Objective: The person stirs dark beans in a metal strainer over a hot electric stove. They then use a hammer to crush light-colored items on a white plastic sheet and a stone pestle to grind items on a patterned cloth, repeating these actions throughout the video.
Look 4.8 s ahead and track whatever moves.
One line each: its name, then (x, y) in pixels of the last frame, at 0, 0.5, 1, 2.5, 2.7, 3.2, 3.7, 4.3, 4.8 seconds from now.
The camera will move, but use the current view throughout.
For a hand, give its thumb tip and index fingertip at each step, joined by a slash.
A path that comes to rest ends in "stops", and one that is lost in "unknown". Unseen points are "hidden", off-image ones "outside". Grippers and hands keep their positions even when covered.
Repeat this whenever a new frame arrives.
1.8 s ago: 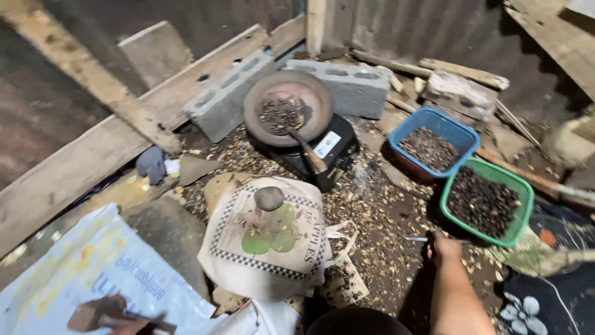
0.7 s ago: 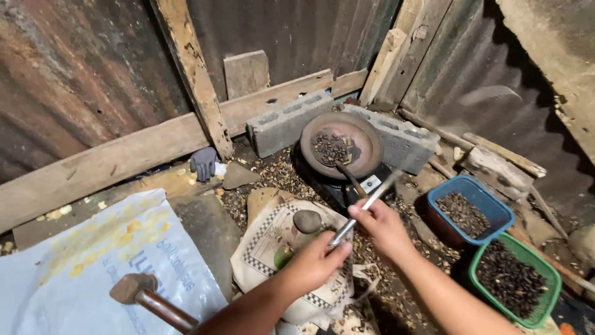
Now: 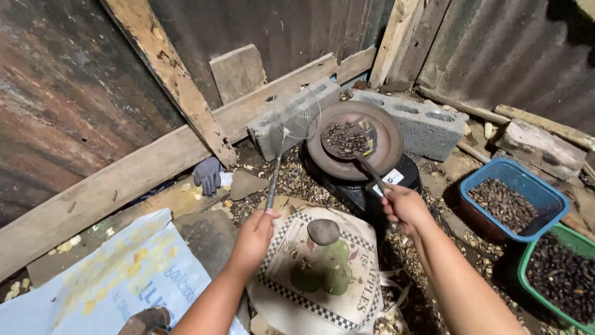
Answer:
wire strainer with long metal handle: (282, 147) (333, 162) (337, 163) (370, 170) stops
perforated ladle with wooden handle: (357, 154) (375, 145) (425, 125) (516, 194) stops
rounded grey stone pestle: (324, 232) (324, 232) (324, 232) (324, 232) (324, 232) (324, 232) (324, 232) (350, 262) (314, 277)
left hand: (268, 213)/(281, 219) (314, 200)/(326, 212) (327, 209)/(330, 218) (305, 264)/(311, 264) (292, 242)/(298, 240) (288, 237)/(294, 234) (305, 223)/(313, 222) (309, 273)/(309, 262) (304, 277)/(305, 265)
right hand: (389, 190)/(384, 186) (399, 188)/(399, 179) (423, 200)/(435, 177) (416, 206)/(409, 197) (390, 170)/(395, 166) (341, 144)/(345, 140) (327, 210)/(322, 199) (346, 266)/(351, 248) (319, 288)/(313, 265)

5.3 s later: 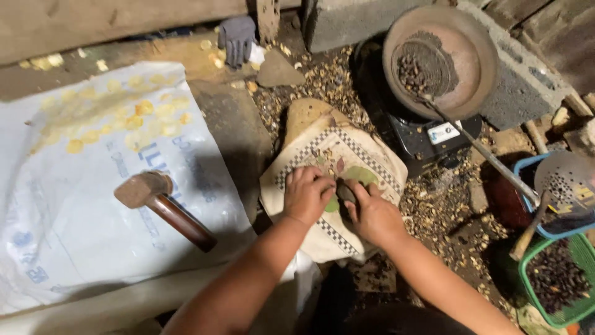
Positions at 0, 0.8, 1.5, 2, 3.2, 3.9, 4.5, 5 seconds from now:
rounded grey stone pestle: (347, 191) (341, 193) (331, 184) (329, 179) (315, 175) (351, 155) (356, 160) (356, 160)
left hand: (331, 192)/(331, 185) (324, 194)/(322, 185) (313, 188)/(312, 179) (305, 192)/(305, 184) (302, 189)/(298, 169) (304, 197)/(294, 169) (304, 181)/(314, 177) (301, 174)/(306, 177)
right hand: (347, 205)/(349, 181) (343, 206)/(343, 184) (333, 199)/(335, 177) (329, 190)/(330, 168) (317, 191)/(313, 167) (352, 182)/(343, 158) (338, 202)/(335, 195) (324, 193)/(322, 178)

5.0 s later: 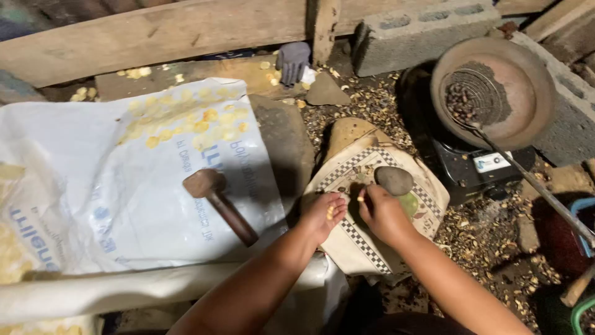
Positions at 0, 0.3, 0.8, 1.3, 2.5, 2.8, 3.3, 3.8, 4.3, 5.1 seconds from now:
hammer with short brown handle: (216, 197) (216, 197) (213, 193) (236, 193) (199, 155) (196, 155) (181, 167) (182, 158) (153, 148) (161, 166)
left hand: (337, 191)/(341, 194) (307, 149)/(318, 146) (165, 168)/(171, 167) (177, 167)/(177, 158) (162, 177)/(158, 168) (160, 175)/(158, 173) (166, 174)/(165, 172) (158, 177)/(155, 172) (169, 175)/(162, 171) (157, 187)/(147, 180)
right hand: (359, 210)/(357, 196) (369, 175)/(365, 157) (217, 205)/(229, 192) (240, 208)/(253, 191) (203, 168)/(225, 165) (200, 163)/(224, 153) (195, 177)/(214, 176) (192, 171)/(213, 167) (169, 161)/(192, 157) (177, 172)/(198, 164)

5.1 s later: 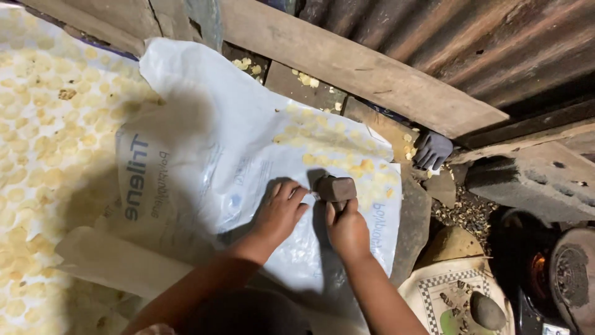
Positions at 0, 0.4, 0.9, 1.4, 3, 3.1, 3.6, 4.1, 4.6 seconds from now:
rounded grey stone pestle: (487, 311) (487, 311) (487, 311) (487, 311) (487, 311) (487, 311) (487, 311) (472, 304) outside
hammer with short brown handle: (338, 195) (347, 188) (346, 177) (345, 170) (296, 219) stops
left hand: (307, 205)/(306, 194) (303, 187)/(310, 181) (313, 179)/(317, 158) (307, 181)/(312, 165) (336, 220)/(343, 198) (388, 255)/(402, 234) (561, 288)/(562, 297) outside (463, 334)/(468, 328)
right hand: (334, 202)/(352, 205) (341, 196)/(357, 198) (350, 186)/(362, 188) (339, 181)/(354, 184) (585, 285)/(591, 294) (577, 285)/(584, 289) outside/(591, 308) outside/(508, 313) outside

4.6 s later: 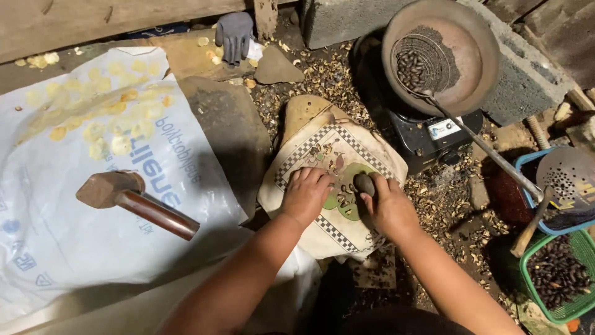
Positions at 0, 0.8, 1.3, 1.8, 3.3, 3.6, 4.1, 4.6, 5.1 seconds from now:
rounded grey stone pestle: (364, 184) (345, 179) (346, 174) (341, 177) (325, 186) (338, 175) (321, 181) (324, 182) (320, 175)
left hand: (329, 189)/(330, 180) (327, 194)/(326, 178) (317, 191)/(316, 179) (317, 189)/(315, 179) (313, 188)/(313, 172) (309, 186)/(311, 174) (312, 191)/(306, 170) (308, 189)/(307, 181) (298, 194)/(303, 186)
right hand: (362, 195)/(372, 173) (343, 193)/(349, 172) (344, 184)/(351, 167) (340, 187)/(347, 171) (330, 196)/(330, 173) (338, 186)/(345, 168) (326, 192)/(328, 168) (327, 195)/(331, 170) (325, 187)/(327, 165)

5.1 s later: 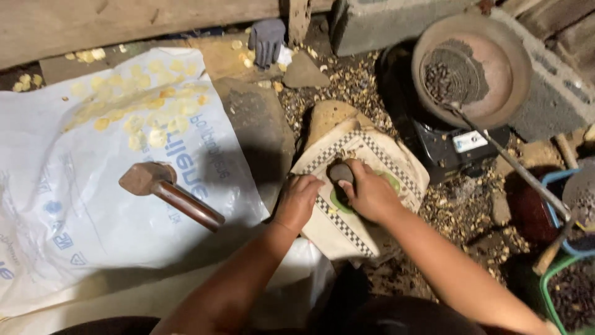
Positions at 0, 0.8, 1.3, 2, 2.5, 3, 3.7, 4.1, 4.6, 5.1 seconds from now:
rounded grey stone pestle: (340, 173) (335, 172) (378, 172) (394, 178) (394, 178) (390, 184) (402, 186) (402, 186) (402, 186) hidden
left hand: (318, 189)/(323, 182) (323, 195)/(318, 167) (321, 194)/(321, 167) (332, 191)/(336, 167) (373, 195)/(371, 191) (349, 186)/(348, 191) (334, 185)/(335, 179) (312, 179)/(316, 177) (334, 199)/(331, 196) (149, 115)/(169, 104)
right hand: (345, 185)/(348, 163) (337, 185)/(343, 167) (384, 194)/(384, 165) (388, 271)/(385, 267) (403, 255)/(403, 249) (376, 195)/(383, 168) (357, 202)/(360, 194) (343, 189)/(344, 183) (333, 215)/(329, 202) (225, 188)/(231, 168)

